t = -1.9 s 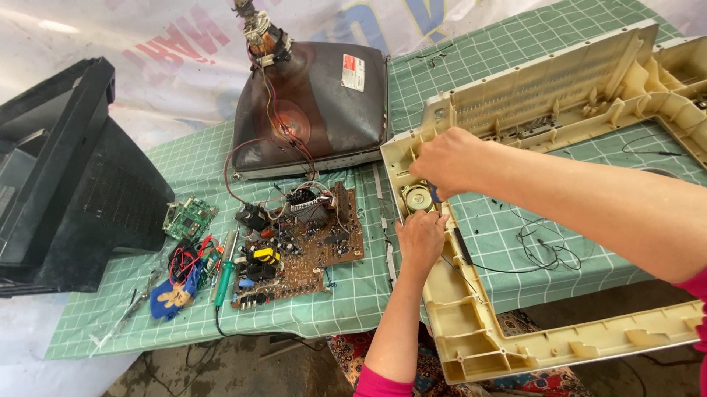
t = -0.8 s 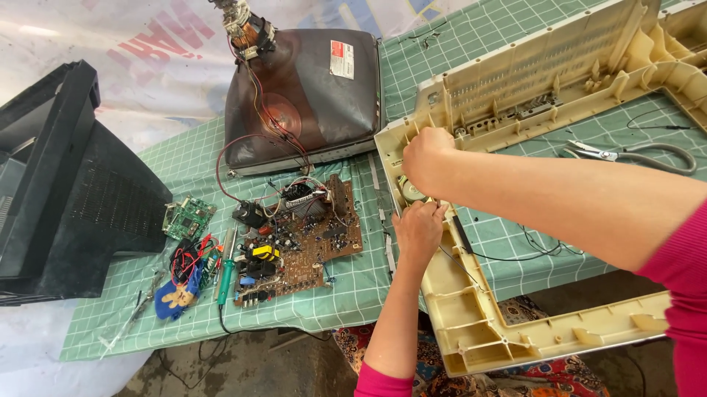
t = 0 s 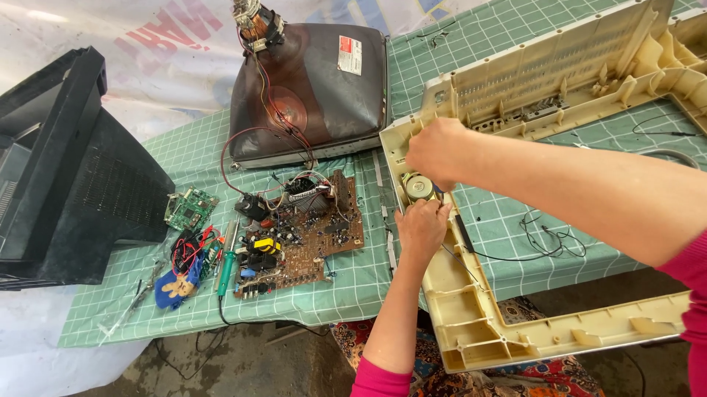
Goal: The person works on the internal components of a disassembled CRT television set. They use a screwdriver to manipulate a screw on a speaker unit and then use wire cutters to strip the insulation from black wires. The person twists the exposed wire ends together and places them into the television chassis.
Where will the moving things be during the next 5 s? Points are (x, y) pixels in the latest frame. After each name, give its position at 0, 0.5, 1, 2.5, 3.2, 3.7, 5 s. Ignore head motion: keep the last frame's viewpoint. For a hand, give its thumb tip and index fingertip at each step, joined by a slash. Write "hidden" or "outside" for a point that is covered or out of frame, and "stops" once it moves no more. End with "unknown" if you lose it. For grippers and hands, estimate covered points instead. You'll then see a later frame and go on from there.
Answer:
blue and orange screwdriver: (439, 192) (441, 187) (449, 184) hidden (462, 173) stops
left hand: (447, 206)/(438, 206) (446, 205)/(440, 210) (452, 206)/(445, 212) (482, 104)/(471, 101) (479, 100)/(490, 101) (497, 104)/(498, 115) (482, 100)/(495, 123)
right hand: (456, 177)/(442, 165) (404, 172)/(426, 156) (434, 159)/(444, 167) (458, 125)/(440, 129) (468, 116)/(449, 108) (470, 114)/(451, 116) (462, 119)/(439, 126)

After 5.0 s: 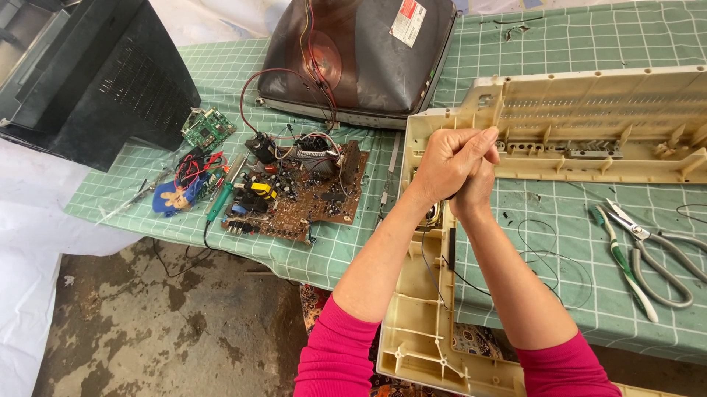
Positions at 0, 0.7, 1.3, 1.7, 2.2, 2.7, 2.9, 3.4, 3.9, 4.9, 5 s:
blue and orange screwdriver: (451, 196) (458, 155) (458, 156) (457, 157) (448, 164) (438, 170) (428, 177) (418, 204) (423, 200) (440, 191) (460, 192)
left hand: (493, 131)/(499, 161) (493, 133)/(494, 146) (488, 138)/(482, 160) (486, 140)/(481, 163) (484, 139)/(479, 166) (467, 166)/(455, 153) (451, 182)/(441, 183) (435, 211)/(429, 211) (435, 212)/(433, 205) (431, 219)/(437, 194) (430, 220)/(433, 186)
right hand: (478, 140)/(454, 138) (478, 135)/(460, 126) (484, 135)/(455, 140) (485, 133)/(455, 139) (484, 132)/(453, 139) (507, 126)/(466, 130) (414, 164)/(404, 145) (438, 188)/(428, 181) (439, 195)/(446, 186) (446, 180)/(468, 168) (474, 182)/(497, 170)

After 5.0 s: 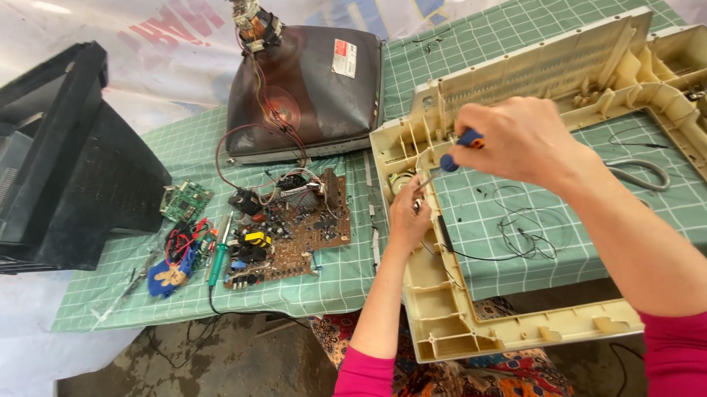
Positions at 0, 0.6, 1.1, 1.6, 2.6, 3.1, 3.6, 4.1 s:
blue and orange screwdriver: (447, 163) (588, 190) (612, 243) (601, 247) (610, 224) (605, 222) (592, 213) (588, 216)
left hand: (425, 204)/(418, 173) (423, 194)/(427, 182) (426, 193)/(431, 181) (429, 194)/(433, 183) (430, 188)/(431, 181) (440, 200)/(440, 191) (499, 267)/(525, 213) (493, 237)/(503, 231)
right hand: (457, 150)/(472, 135) (627, 189)/(645, 178) (661, 279)/(670, 271) (648, 284)/(669, 272) (649, 255)/(675, 245) (639, 247)/(659, 237) (622, 234)/(640, 224) (618, 238)/(633, 228)

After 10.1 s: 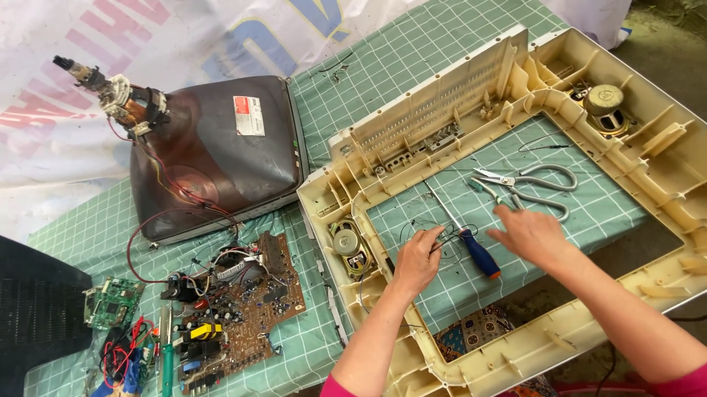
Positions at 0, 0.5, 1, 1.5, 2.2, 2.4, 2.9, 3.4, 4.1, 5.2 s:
long tangled black wire: (444, 235) (442, 237) (442, 235) (441, 221) (519, 172) (489, 191) (451, 225) (454, 230) (455, 234) (441, 229)
thin speaker wire with black sleeve: (532, 148) (528, 144) (495, 145) (512, 113) stops
left hand: (439, 247)/(444, 230) (435, 246)/(439, 225) (438, 245)/(439, 221) (429, 227)/(430, 203) (420, 225)/(423, 214) (436, 230)/(431, 215) (410, 220)/(411, 207) (424, 223)/(420, 221) (408, 220)/(400, 208) (388, 218)/(382, 211)
right hand: (495, 233)/(499, 214) (520, 154)/(530, 136) (479, 161)/(476, 142) (453, 239)/(447, 196) (536, 158)/(532, 162) (510, 176)/(503, 181) (462, 227)/(452, 226) (461, 225)/(465, 236) (471, 238)/(475, 238) (479, 216)/(477, 209)

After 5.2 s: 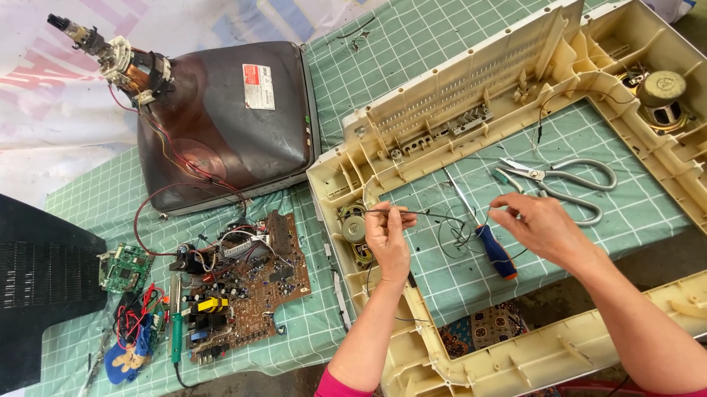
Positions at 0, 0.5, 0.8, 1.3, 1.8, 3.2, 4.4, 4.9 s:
long tangled black wire: (451, 227) (472, 211) (490, 204) (489, 207) (511, 207) (500, 184) (471, 196) (474, 191)
thin speaker wire: (368, 288) (368, 288) (368, 288) (382, 292) (414, 221) (395, 228) (409, 232) (417, 235)
left hand: (395, 212)/(389, 204) (412, 218)/(408, 209) (388, 239)/(390, 227) (395, 300)/(395, 301) (406, 230)/(415, 229) (390, 214)/(398, 213) (411, 221)/(419, 225) (423, 226)/(430, 230)
right hand: (494, 217)/(493, 207) (498, 210)/(500, 207) (521, 196)/(523, 192) (518, 197)/(523, 196) (527, 195)/(525, 186) (522, 192)/(522, 178) (494, 201)/(491, 195) (505, 184)/(496, 187)

